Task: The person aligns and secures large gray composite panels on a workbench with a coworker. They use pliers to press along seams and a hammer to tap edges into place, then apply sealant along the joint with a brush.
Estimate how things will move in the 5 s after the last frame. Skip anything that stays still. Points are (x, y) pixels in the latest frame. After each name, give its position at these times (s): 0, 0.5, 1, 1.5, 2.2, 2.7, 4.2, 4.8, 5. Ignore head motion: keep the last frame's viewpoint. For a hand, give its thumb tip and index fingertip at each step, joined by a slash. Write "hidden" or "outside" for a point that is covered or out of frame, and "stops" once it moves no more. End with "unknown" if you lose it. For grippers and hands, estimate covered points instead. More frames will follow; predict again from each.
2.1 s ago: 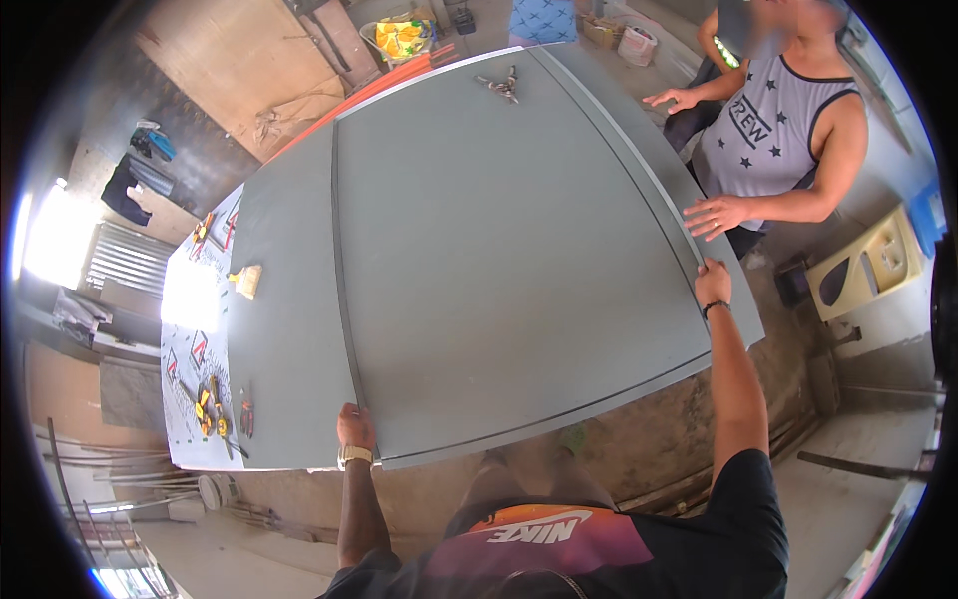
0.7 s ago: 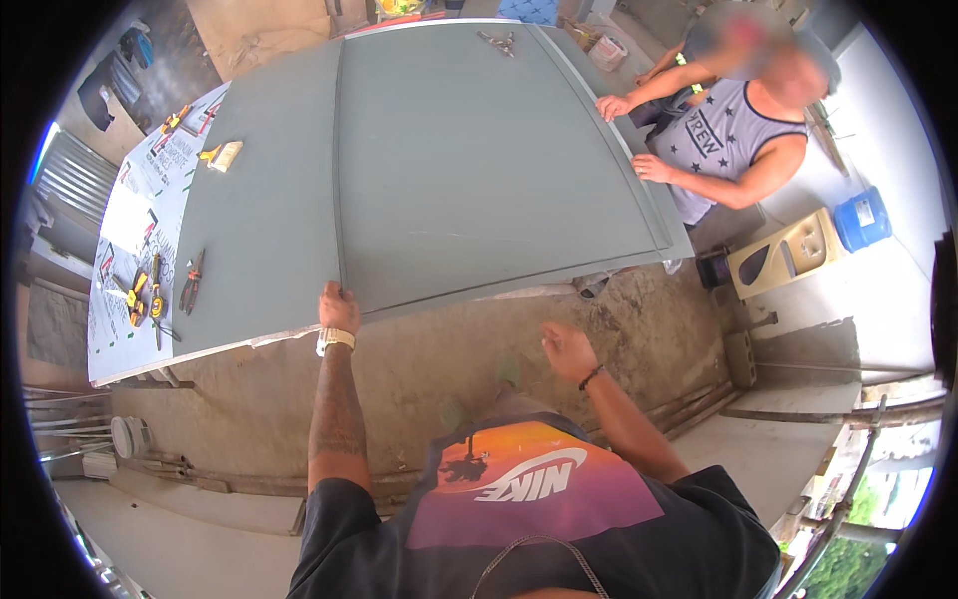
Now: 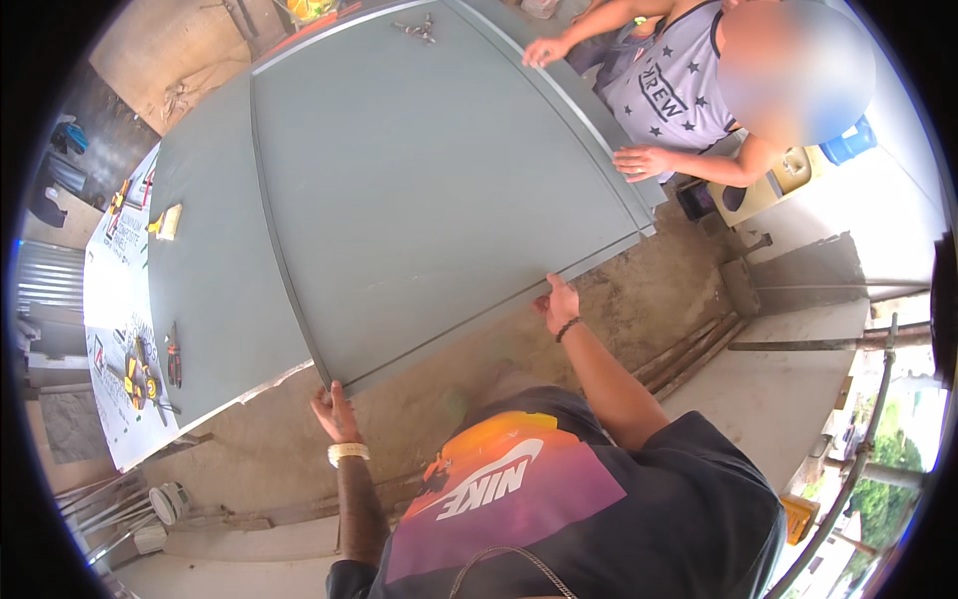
large gray composite panel with folded edges: (427, 177) (402, 177) (406, 187) (400, 177) (355, 227) stops
orange and black pliers: (174, 356) (174, 356) (174, 356) (174, 356) (171, 350) (180, 351) (384, 432) stops
left hand: (331, 383)/(329, 389) (463, 373)/(449, 352) (431, 354)/(419, 303) (437, 348)/(424, 304) (181, 358)/(163, 357) (187, 348)/(177, 354) (356, 373)/(381, 300) stops
right hand: (547, 272)/(547, 280) (507, 337)/(504, 314) (467, 330)/(441, 303) (474, 328)/(441, 301) (451, 350)/(443, 328) (404, 406)/(402, 382) (378, 451)/(390, 433) (377, 452)/(390, 440) (375, 452)/(390, 443)

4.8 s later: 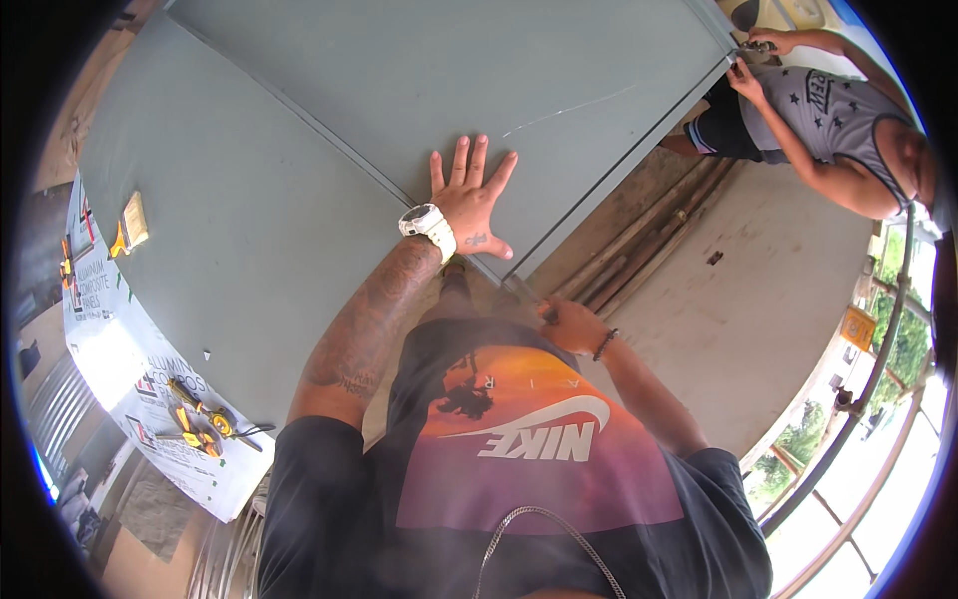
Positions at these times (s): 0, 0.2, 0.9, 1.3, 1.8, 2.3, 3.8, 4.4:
orange and black pliers: (540, 307) (540, 307) (544, 308) (545, 312) (548, 313) (547, 312) (582, 293) (582, 280)
right hand: (542, 332)/(543, 311) (542, 332)/(545, 314) (547, 340)/(549, 330) (546, 347)/(550, 342) (556, 344)/(556, 342) (550, 339)/(544, 326) (591, 320)/(588, 312) (585, 308)/(577, 296)

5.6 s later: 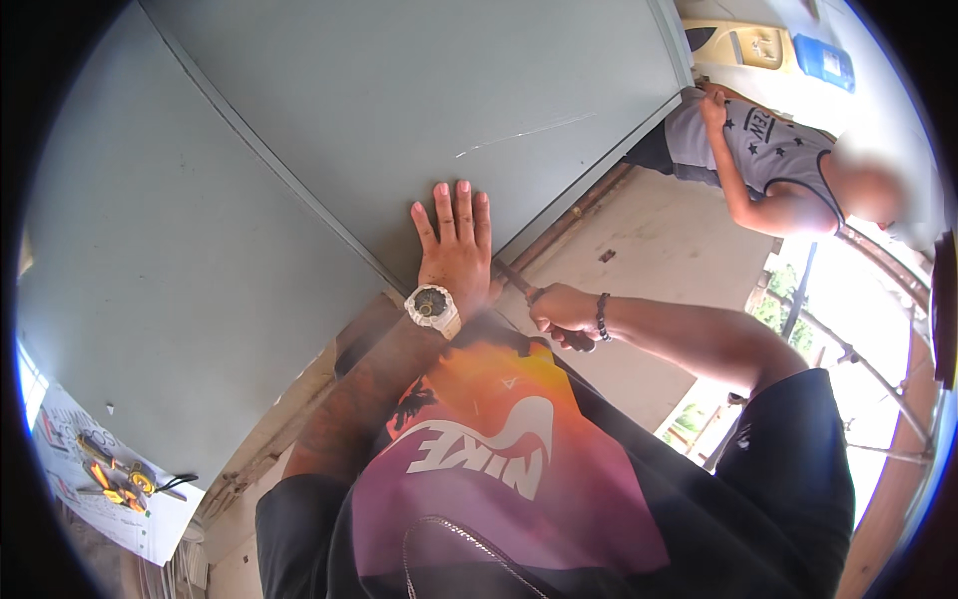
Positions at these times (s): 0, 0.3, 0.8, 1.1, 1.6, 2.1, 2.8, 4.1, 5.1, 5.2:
orange and black pliers: (536, 298) (538, 299) (520, 274) (515, 274) (533, 279) (545, 277) (527, 252) (557, 240) (581, 232) (584, 228)
left hand: (494, 277)/(480, 196) (493, 280)/(476, 199) (468, 281)/(458, 191) (478, 270)/(461, 180) (490, 259)/(484, 173) (500, 262)/(491, 178) (497, 240)/(485, 157) (513, 232)/(505, 148) (532, 220)/(517, 146) (534, 220)/(520, 148)
right hand: (537, 324)/(539, 317) (537, 325)/(537, 319) (524, 298)/(506, 288) (527, 296)/(507, 281) (537, 304)/(522, 297) (547, 305)/(551, 302) (535, 275)/(515, 261) (560, 266)/(546, 256) (582, 256)/(585, 255) (588, 255)/(593, 253)

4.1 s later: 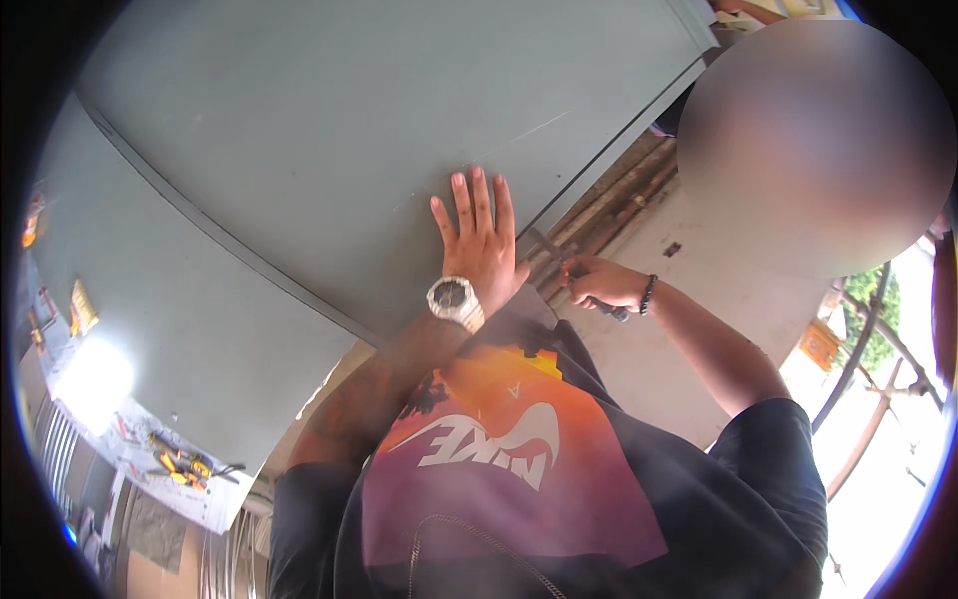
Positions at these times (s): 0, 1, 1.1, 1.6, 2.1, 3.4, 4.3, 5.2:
orange and black pliers: (572, 268) (593, 262) (594, 259) (592, 263) (587, 238) (617, 264) (634, 261) (633, 254)
left hand: (518, 265)/(494, 183) (539, 251)/(512, 176) (542, 251)/(515, 178) (539, 250)/(517, 174) (548, 226)/(526, 142) (570, 252)/(569, 184) (581, 246)/(579, 184) (588, 243)/(595, 175)
right hand: (573, 297)/(562, 284) (593, 288)/(598, 287) (597, 289)/(604, 287) (596, 289)/(593, 280) (594, 262)/(580, 255) (619, 285)/(611, 276) (636, 284)/(634, 279) (629, 274)/(621, 267)

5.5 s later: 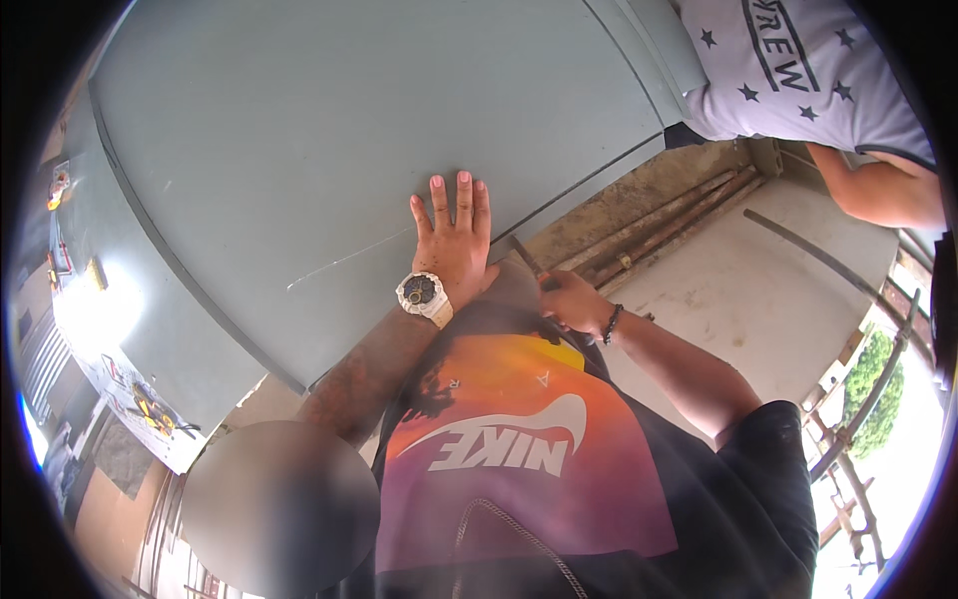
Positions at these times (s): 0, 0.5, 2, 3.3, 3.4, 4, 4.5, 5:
orange and black pliers: (545, 280) (562, 286) (563, 266) (598, 266) (603, 258) (602, 241) (627, 238) (627, 236)
left hand: (490, 264)/(478, 186) (496, 258)/(491, 195) (517, 245)/(509, 173) (528, 248)/(524, 179) (529, 246)/(518, 174) (561, 217)/(559, 143) (573, 213)/(569, 152) (569, 210)/(569, 149)
right hand: (543, 306)/(535, 291) (557, 312)/(551, 306) (560, 290)/(555, 280) (594, 292)/(583, 280) (599, 286)/(588, 274) (605, 265)/(593, 251) (625, 264)/(630, 268) (625, 266)/(622, 263)

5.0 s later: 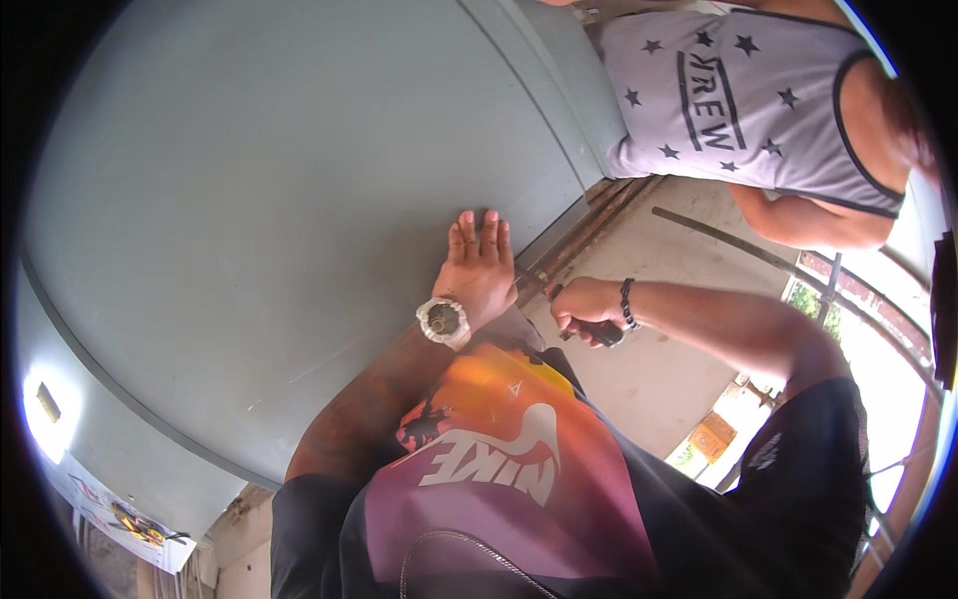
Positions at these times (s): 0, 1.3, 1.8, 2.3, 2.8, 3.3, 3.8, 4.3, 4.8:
orange and black pliers: (558, 297) (591, 259) (562, 295) (528, 329) (499, 332) (505, 332) (521, 332) (521, 334) (509, 334)
left hand: (503, 279)/(500, 224) (518, 248)/(515, 207) (500, 284)/(502, 213) (438, 350)/(435, 272) (432, 351)/(425, 278) (405, 354)/(393, 300) (412, 357)/(399, 302) (422, 360)/(408, 306) (357, 406)/(350, 358)
right hand: (561, 325)/(556, 320) (592, 287)/(599, 287) (563, 321)/(552, 315) (534, 355)/(515, 338) (504, 361)/(492, 343) (498, 353)/(495, 340) (515, 348)/(526, 348) (511, 348)/(530, 354) (513, 360)/(514, 356)

